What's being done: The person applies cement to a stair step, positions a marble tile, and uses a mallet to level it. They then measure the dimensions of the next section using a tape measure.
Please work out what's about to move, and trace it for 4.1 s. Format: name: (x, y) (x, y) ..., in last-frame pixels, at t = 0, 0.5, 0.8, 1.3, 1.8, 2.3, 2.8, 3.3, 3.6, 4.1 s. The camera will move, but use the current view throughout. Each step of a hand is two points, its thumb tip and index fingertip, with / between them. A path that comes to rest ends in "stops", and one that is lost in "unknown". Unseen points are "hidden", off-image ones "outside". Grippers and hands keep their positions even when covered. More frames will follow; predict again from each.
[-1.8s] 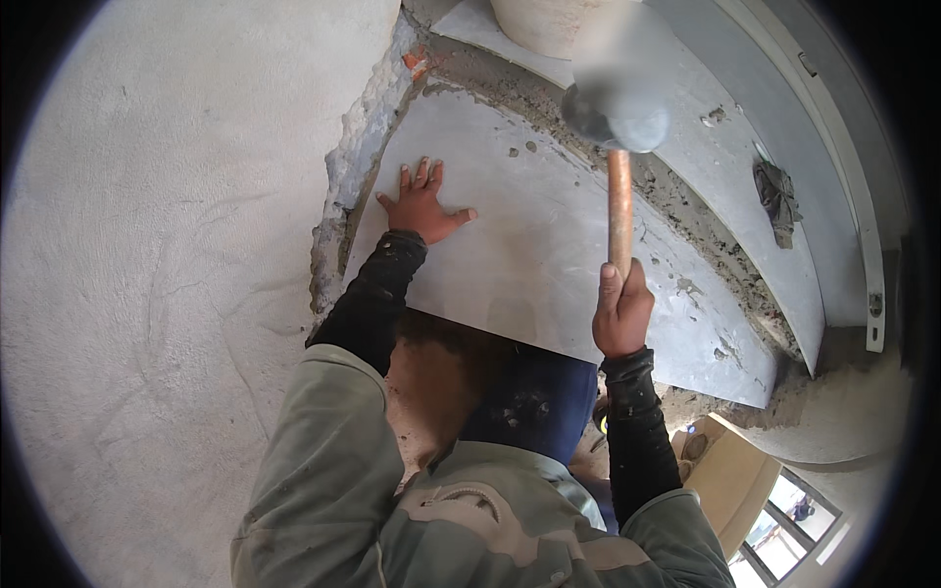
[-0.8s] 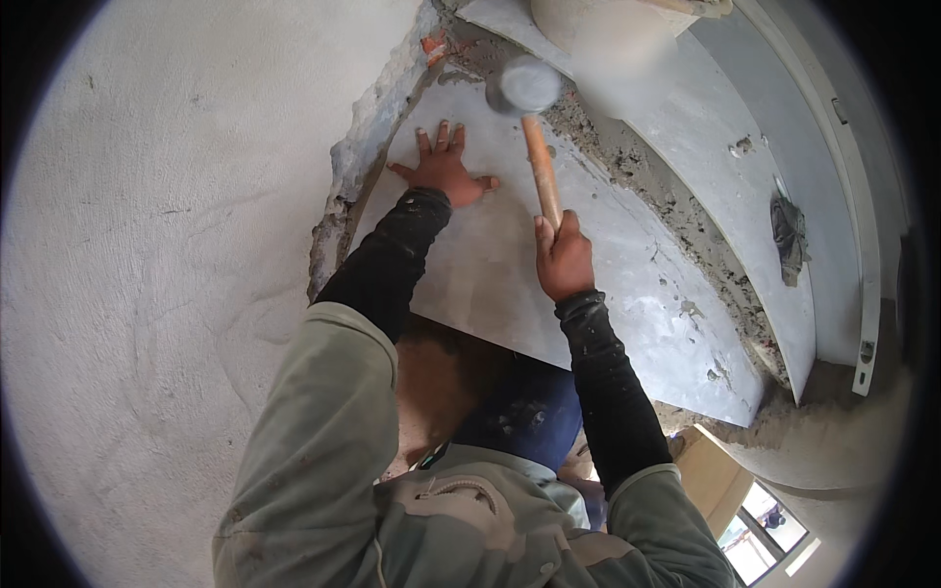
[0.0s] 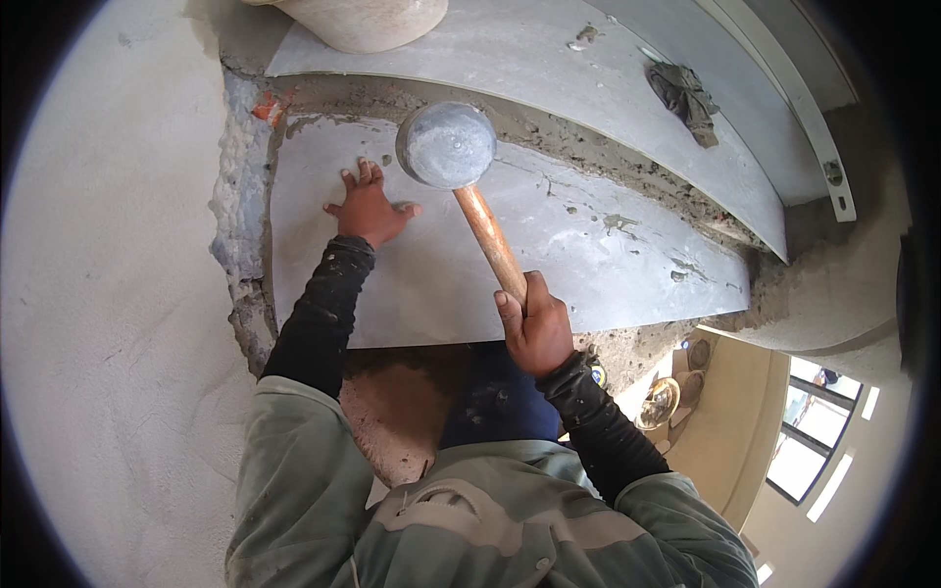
rubber mallet with wooden handle: (466, 194) (490, 179) (609, 256) (615, 250) (659, 354) (645, 347) stops
black and yellow tape measure: (597, 376) (597, 376) (597, 376) (597, 376) (597, 376) (597, 376) (611, 406) (655, 440) (711, 468) (754, 377)
left hand: (406, 209)/(365, 167) (420, 195)/(378, 154) (464, 209)/(444, 166) (454, 189)/(432, 147) (431, 318)/(397, 271) (505, 417)/(497, 384) (607, 414)/(608, 388) (651, 428)/(663, 399) (680, 312)/(696, 298) (708, 253)/(700, 244)
right hand: (491, 293)/(512, 286) (517, 276)/(534, 283) (575, 338)/(583, 340) (589, 339)/(591, 343) (616, 388)/(624, 392) (567, 384)/(598, 360) (628, 411)/(606, 384) (633, 454)/(666, 415) (678, 469)/(704, 452) (762, 381)/(780, 376)

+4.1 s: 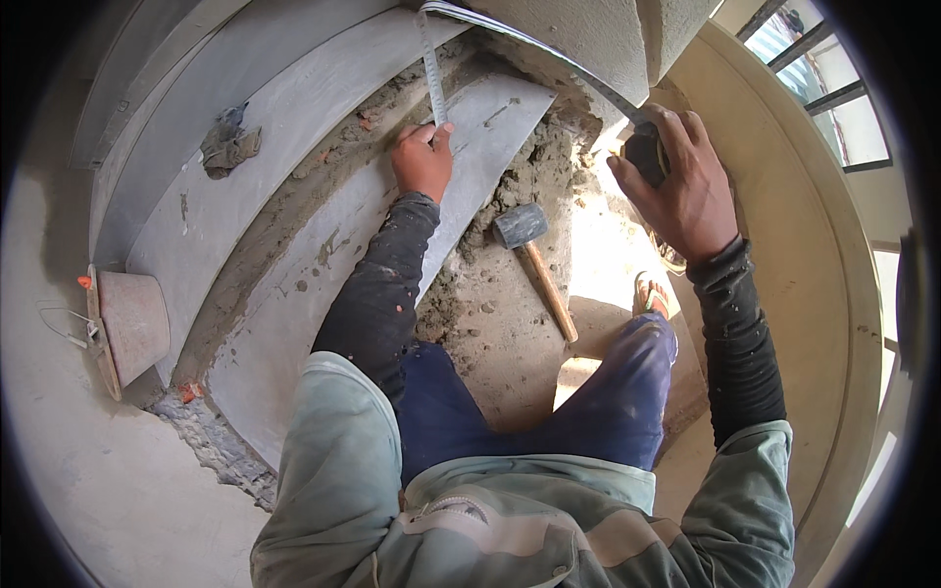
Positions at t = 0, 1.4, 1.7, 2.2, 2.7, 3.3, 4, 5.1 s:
black and yellow tape measure: (645, 153) (607, 128) (641, 135) (623, 124) (630, 124) (445, 180) (198, 308) (177, 301)
left hand: (447, 129)/(436, 132) (439, 117)/(426, 126) (471, 96)/(456, 100) (469, 90)/(453, 93) (472, 89)/(458, 93) (282, 286)/(280, 285) (216, 375)/(218, 376) (209, 365)/(212, 367)
right hand: (624, 162)/(647, 119) (583, 132)/(604, 90) (616, 133)/(639, 96) (616, 128)/(635, 91) (606, 122)/(632, 83) (398, 217)/(366, 151) (178, 368)/(166, 349) (169, 363)/(156, 342)

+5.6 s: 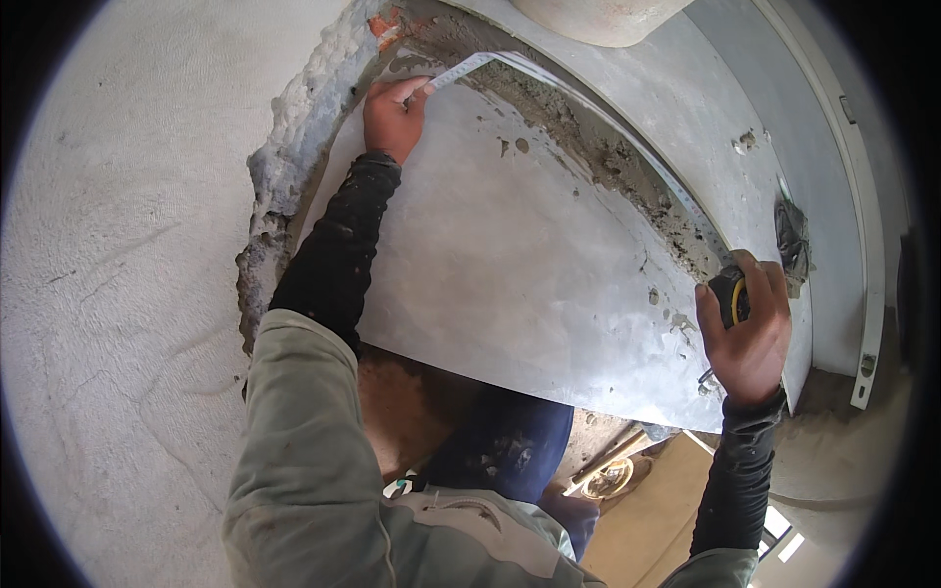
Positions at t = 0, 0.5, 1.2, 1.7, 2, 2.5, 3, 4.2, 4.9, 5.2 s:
black and yellow tape measure: (729, 295) (674, 129) (683, 103) (681, 94) (680, 95) (778, 339) (759, 527) (736, 499) (730, 542) (603, 503)
left hand: (427, 89)/(424, 79) (405, 43)/(396, 42) (404, 44)/(395, 39) (401, 48)/(391, 33) (401, 46)/(392, 30) (520, 107)/(515, 99) (739, 376)/(734, 367) (741, 372)/(739, 362) (706, 418)/(707, 415) (581, 477)/(585, 472)
right hand: (708, 286)/(738, 248) (624, 116)/(660, 82) (622, 88)/(660, 58) (622, 79)/(656, 48) (620, 83)/(653, 52) (757, 325)/(795, 283) (758, 519)/(778, 511) (751, 505)/(761, 504) (715, 536)/(741, 522) (577, 508)/(608, 479)

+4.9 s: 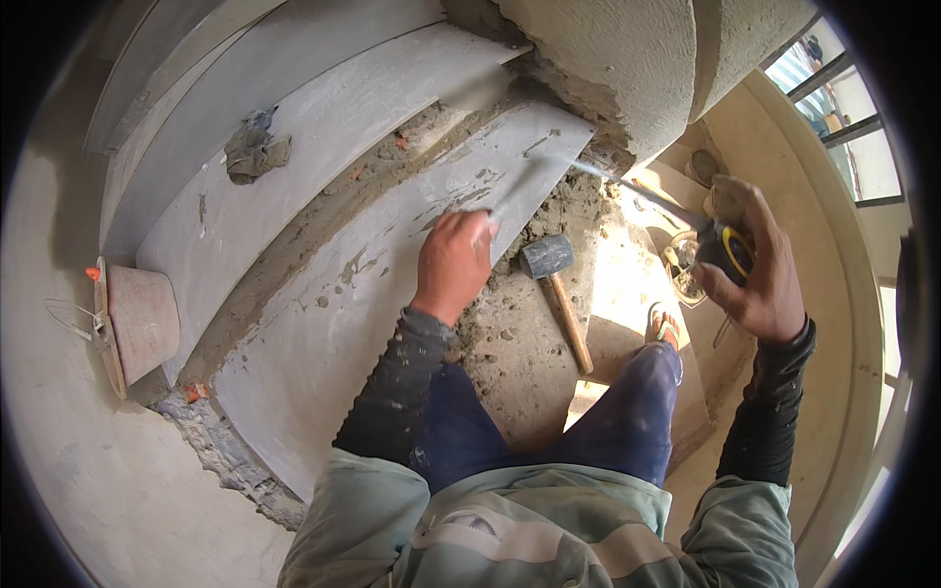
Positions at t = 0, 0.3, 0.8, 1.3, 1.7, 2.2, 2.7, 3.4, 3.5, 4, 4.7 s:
rubber mallet with wooden handle: (557, 285) (557, 285) (557, 285) (579, 252) (534, 297) (257, 310) (261, 356) (259, 336) (219, 316) (198, 317) (190, 338)
black and yellow tape measure: (726, 253) (562, 395) (513, 380) stops
left hand: (491, 229)/(488, 225) (515, 402)/(512, 396) (351, 407)/(316, 394) (318, 396)/(267, 380) (295, 388)/(247, 370) (282, 374)/(237, 359) unknown
right hand: (705, 270)/(721, 185) (559, 420)/(556, 364) (528, 351)/(542, 324) (582, 296)/(589, 302) (567, 359)/(576, 358) (303, 367)/(322, 348) (294, 379)/(311, 364) (299, 378)/(320, 362) (277, 391)/(303, 373) (265, 402)/(287, 380) (247, 425)/(274, 399)

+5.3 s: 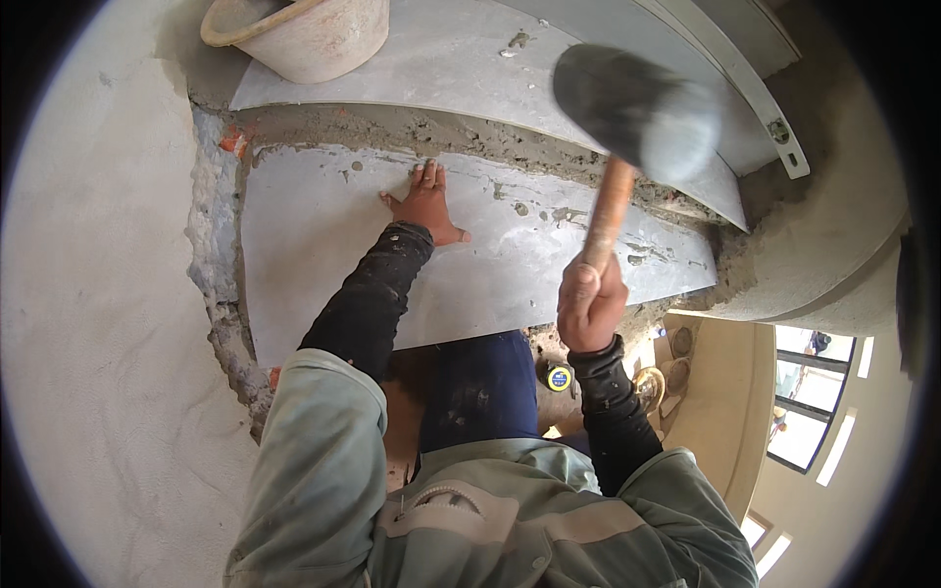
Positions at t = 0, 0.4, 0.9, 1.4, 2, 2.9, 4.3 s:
rubber mallet with wooden handle: (620, 169) (592, 170) (511, 205) (746, 317) (626, 224) (669, 253) (492, 158)
right hand: (580, 268)/(577, 273) (553, 269)/(560, 271) (524, 275)/(539, 284) (665, 350)/(645, 347) (603, 307)/(612, 309) (644, 334)/(649, 336) (506, 249)/(518, 257)

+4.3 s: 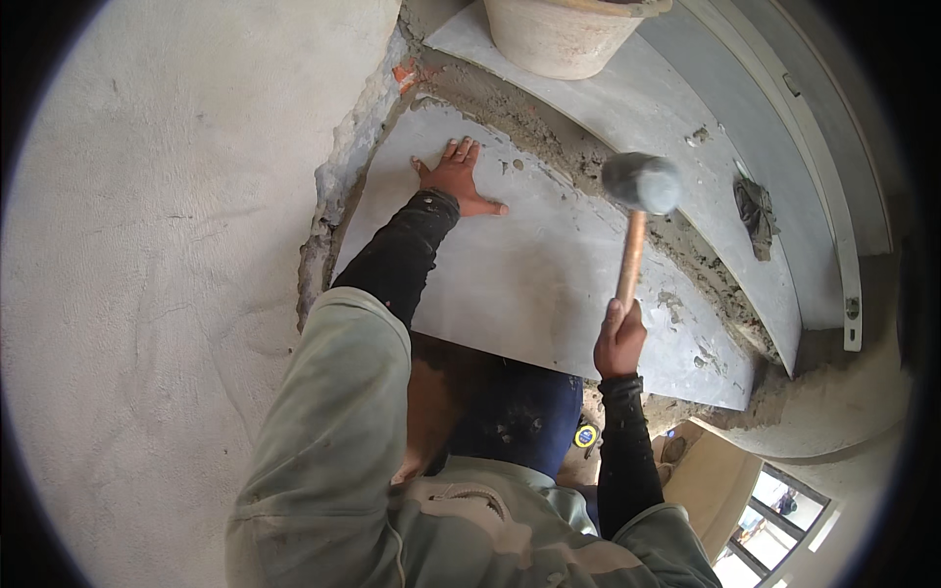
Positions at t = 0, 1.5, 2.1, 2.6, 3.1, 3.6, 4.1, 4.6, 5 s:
rubber mallet with wooden handle: (637, 220) (558, 205) (514, 281) (612, 295) (671, 442) (655, 426) stops
black and yellow tape measure: (585, 435) (585, 435) (585, 435) (585, 435) (585, 435) (587, 434) (607, 448) (633, 441) (774, 376)
left hand: (504, 215)/(476, 144) (484, 191)/(478, 125) (476, 181)/(477, 127) (467, 169)/(469, 124) (505, 263)/(510, 223) (484, 417)/(483, 376) (525, 425)/(516, 402) (619, 425)/(636, 392) (591, 314)/(598, 283)
right hand: (622, 306)/(621, 316) (563, 279)/(577, 291) (534, 356)/(554, 361) (605, 368)/(613, 384) (620, 466)/(613, 477) (583, 435)/(607, 426) (604, 435)/(601, 424) (606, 452)/(638, 407) (768, 394)/(776, 341)

